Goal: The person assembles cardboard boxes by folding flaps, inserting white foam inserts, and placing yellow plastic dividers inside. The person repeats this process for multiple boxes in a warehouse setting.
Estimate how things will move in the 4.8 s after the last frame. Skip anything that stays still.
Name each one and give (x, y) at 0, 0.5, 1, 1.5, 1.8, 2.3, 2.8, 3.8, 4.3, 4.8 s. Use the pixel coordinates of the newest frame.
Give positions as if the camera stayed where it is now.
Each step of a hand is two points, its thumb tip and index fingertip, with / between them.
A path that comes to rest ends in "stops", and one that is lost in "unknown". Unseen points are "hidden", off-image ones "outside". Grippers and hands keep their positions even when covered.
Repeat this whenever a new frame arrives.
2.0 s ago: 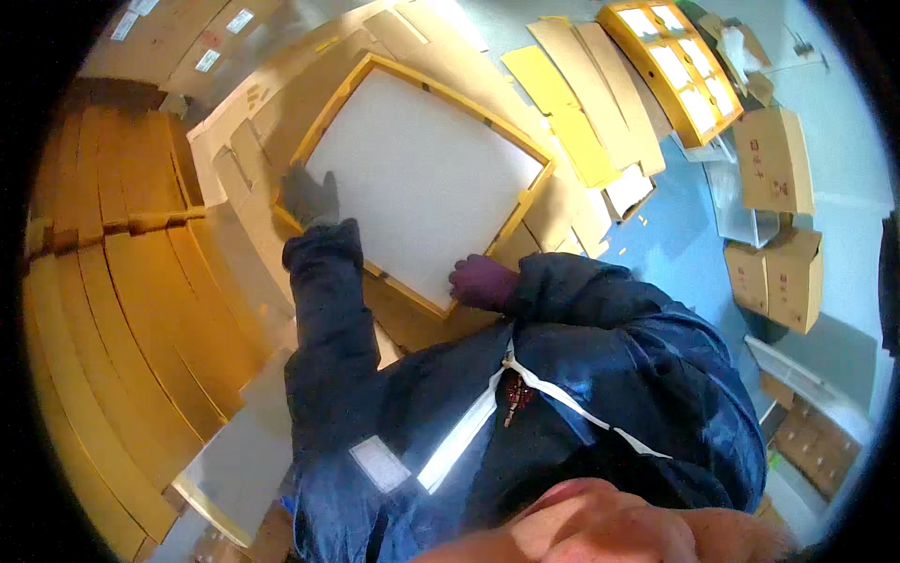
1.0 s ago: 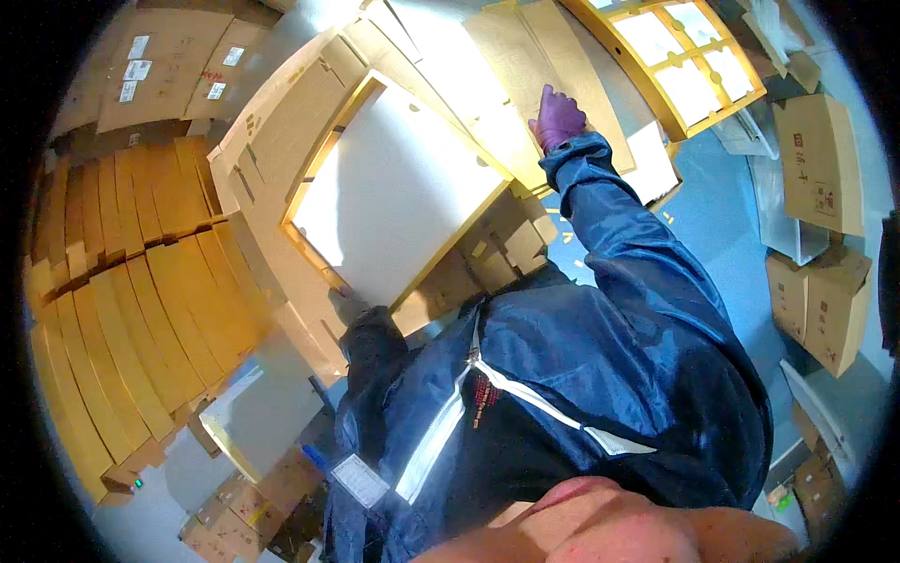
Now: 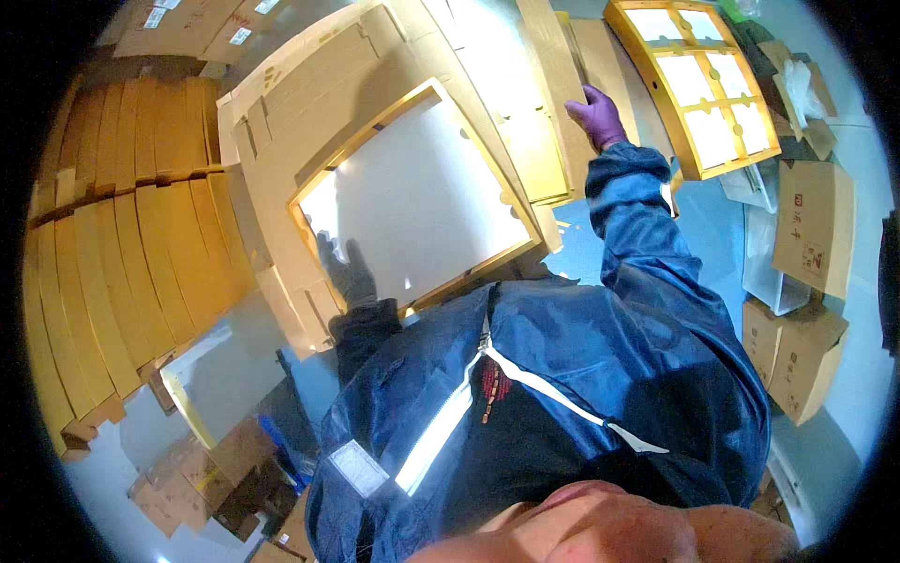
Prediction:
long yellow divider strip: (555, 91) (538, 137) (561, 192) (572, 203) (574, 219) (585, 242) (586, 186) (582, 148) (577, 139) (522, 113)
left hand: (350, 243)/(330, 234) (573, 184)/(577, 178) (585, 241)/(587, 227) (589, 240)/(592, 225) (578, 255)/(587, 244) (593, 280)/(601, 253) (589, 233)/(604, 209) (582, 198)/(589, 177) (562, 212)/(567, 190) (558, 200)/(554, 166)
right hand: (565, 105)/(568, 90) (598, 212)/(608, 179) (600, 277)/(601, 247) (613, 242)/(612, 215) (621, 273)/(620, 245) (620, 279)/(613, 262) (644, 235)/(632, 223) (642, 189)/(624, 168) (617, 214)/(603, 201) (592, 206)/(610, 164)

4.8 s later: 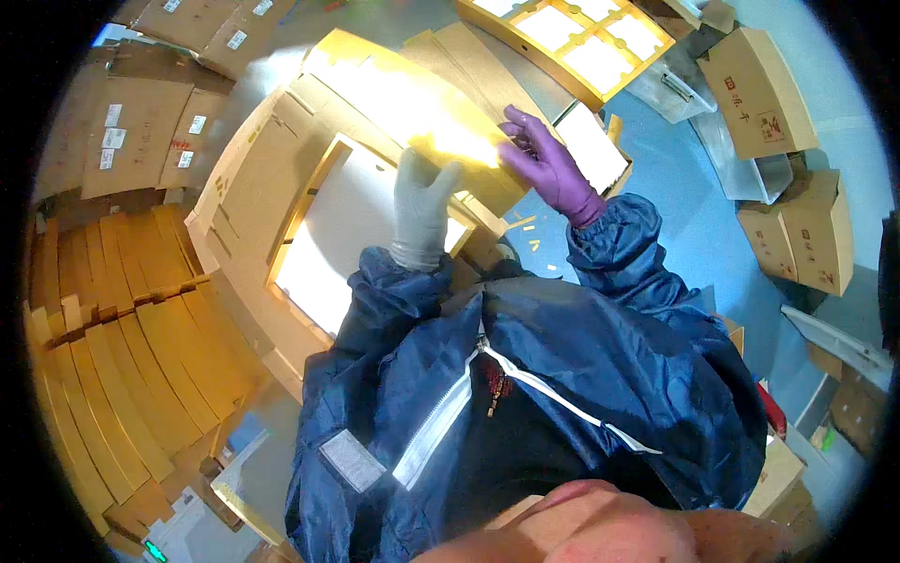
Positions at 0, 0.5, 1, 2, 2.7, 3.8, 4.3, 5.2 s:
yellow cardboard box with white foam lining: (356, 232) (356, 232) (356, 232) (356, 232) (356, 232) (356, 232) (366, 254) (411, 204)
long yellow divider strip: (422, 120) (430, 188) (456, 203) (438, 220) (446, 191) (471, 200) (438, 216) (448, 191)
left hand: (461, 166)/(450, 142) (434, 217)/(410, 157) (451, 222)/(439, 208) (388, 297)/(374, 281) (409, 277)/(385, 272) (414, 276)/(404, 275) (394, 298)/(371, 296) (397, 255)/(362, 252)
right hand: (496, 157)/(501, 119) (524, 194)/(522, 185) (492, 204)/(477, 177) (454, 209)/(447, 202) (415, 264)/(398, 246) (442, 245)/(430, 237) (400, 280)/(392, 274) (423, 231)/(393, 213)

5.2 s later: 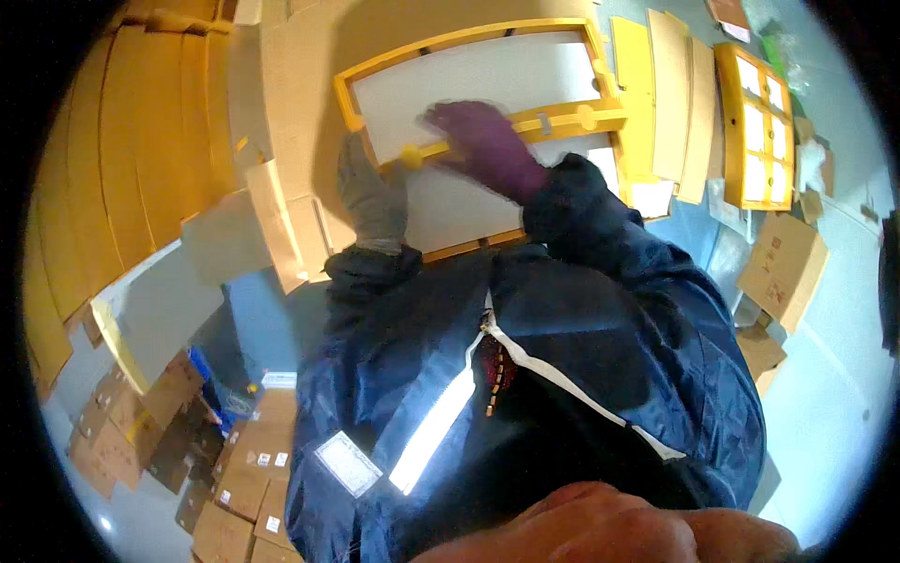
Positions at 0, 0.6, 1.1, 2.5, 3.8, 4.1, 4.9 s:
yellow cardboard box with white foam lining: (485, 138) (521, 125) (523, 127) (505, 127) (505, 127) (505, 127) (454, 129)
long yellow divider strip: (506, 132) (511, 139) (503, 139) (532, 110) stops
short yellow divider strip: (634, 106) (634, 106) (634, 106) (648, 87) (634, 105) (611, 139) (563, 143)
left hand: (408, 156)/(373, 129) (590, 127)/(583, 119) (582, 118)/(575, 111) (682, 129)/(674, 132) (679, 136)/(671, 112) (545, 104)/(537, 72) (323, 127)/(313, 128)
right hand: (453, 152)/(438, 115) (598, 145)/(605, 133) (597, 145)/(600, 132) (703, 159)/(697, 129) (680, 163)/(705, 136) (637, 186)/(637, 172) (567, 170)/(572, 169)

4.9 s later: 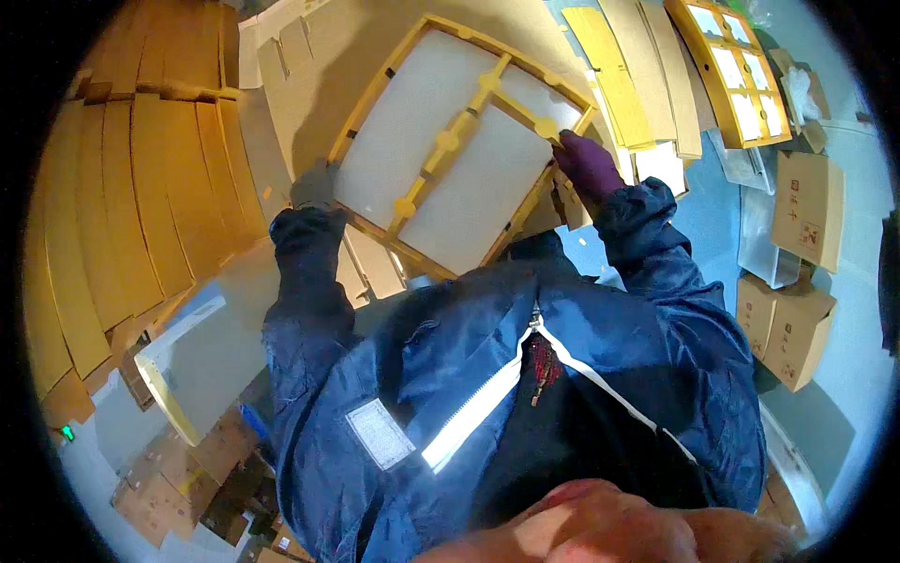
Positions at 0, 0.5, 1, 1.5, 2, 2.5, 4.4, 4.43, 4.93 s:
yellow cardboard box with white foam lining: (457, 145) (507, 106) (507, 106) (507, 106) (507, 106) (517, 109) (434, 145) (431, 147) (454, 135)
short yellow divider strip: (555, 134) (579, 158) (589, 153) (533, 161) (520, 137) (517, 133) (434, 160) (434, 161) (452, 157)
left hand: (339, 162)/(330, 164) (468, 165)/(449, 136) (486, 174)/(478, 164) (444, 182)/(438, 178) (438, 159)/(427, 140) (433, 147)/(421, 147) (447, 172)/(438, 176) (447, 173)/(438, 177) (516, 165)/(504, 129)
right hand: (561, 150)/(566, 148) (555, 154)/(550, 151) (599, 164)/(591, 144) (603, 170)/(593, 149) (456, 152)/(460, 146) (464, 136)/(461, 135) (467, 156)/(466, 151) (467, 157)/(465, 152) (558, 166)/(576, 122)

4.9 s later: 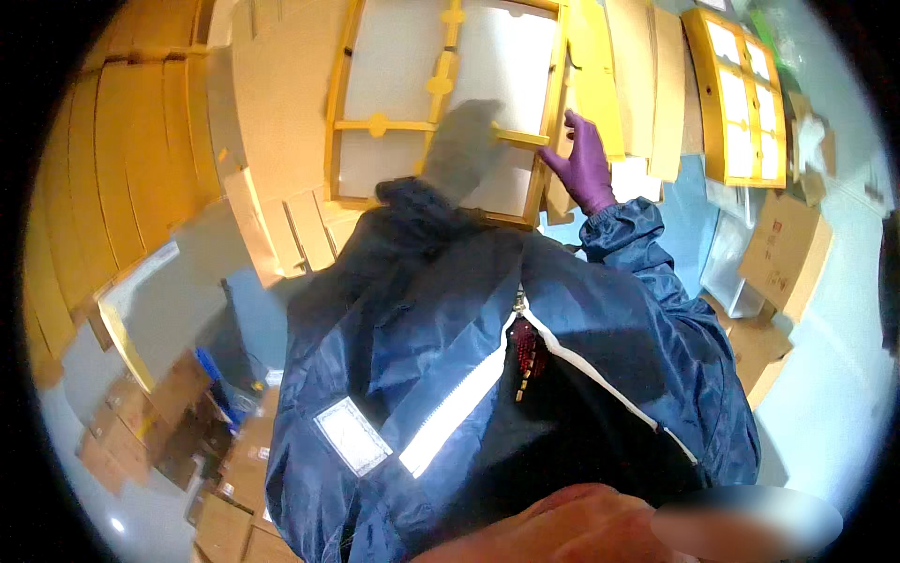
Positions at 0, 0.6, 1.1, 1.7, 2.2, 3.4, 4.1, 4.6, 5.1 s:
yellow cardboard box with white foam lining: (443, 106) (467, 88) (471, 83) (447, 81) stops
short yellow divider strip: (436, 128) (459, 125) stops
short yellow divider strip: (593, 77) (593, 77) (593, 77) (575, 78) (570, 69) (609, 115) (598, 119) (550, 73) (565, 107)
left hand: (499, 143)/(494, 105) (534, 136)/(533, 130) (543, 137)/(541, 134) (559, 136)/(570, 102) (593, 113)/(575, 92) (678, 120)/(674, 124) (679, 124)/(687, 117) (604, 103)/(599, 74) (503, 104)/(505, 88)
right hand: (542, 151)/(570, 110) (549, 172)/(563, 146) (543, 176)/(560, 167) (604, 117)/(630, 96) (598, 116)/(618, 110) (706, 159)/(679, 114) (690, 145)/(689, 124) (582, 143)/(629, 92) (607, 165)/(644, 103)

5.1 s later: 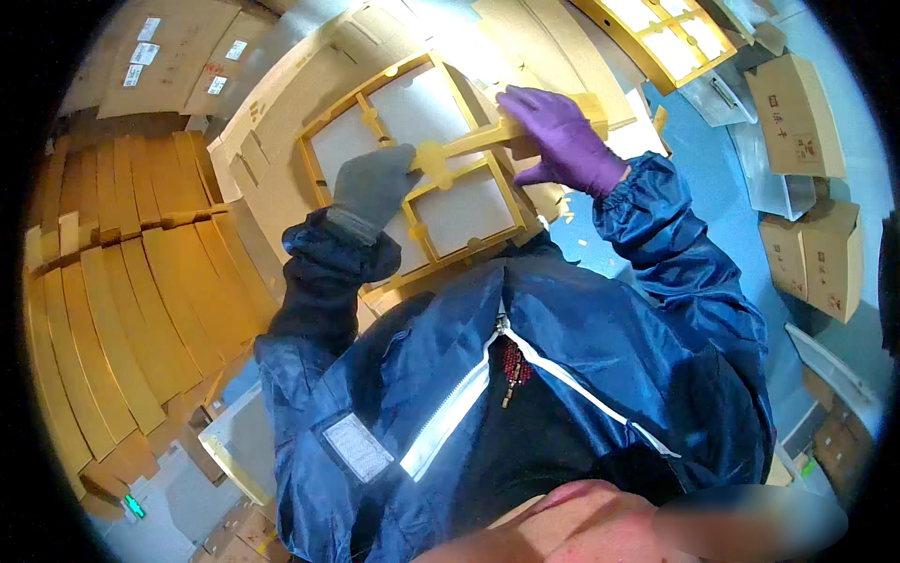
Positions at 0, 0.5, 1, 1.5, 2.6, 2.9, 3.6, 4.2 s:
yellow cardboard box with white foam lining: (411, 169) (411, 169) (411, 169) (437, 173) (435, 171) (432, 176) (426, 183) (417, 185)
short yellow divider strip: (499, 135) (496, 147) (439, 180) (409, 125) (391, 142) (397, 142) (395, 148) (387, 148)
left hand: (416, 172)/(410, 161) (407, 187)/(398, 175) (386, 216)/(383, 209) (342, 187)/(318, 184) (411, 157)/(404, 159) (413, 156)/(406, 161) (404, 161)/(398, 167) (442, 137)/(425, 116)
right hand: (520, 167)/(502, 104) (548, 163)/(523, 103) (481, 173)/(435, 122) (360, 165)/(366, 156) (422, 134)/(426, 121) (416, 138)/(421, 129) (420, 141)/(421, 136) (477, 131)/(477, 95)

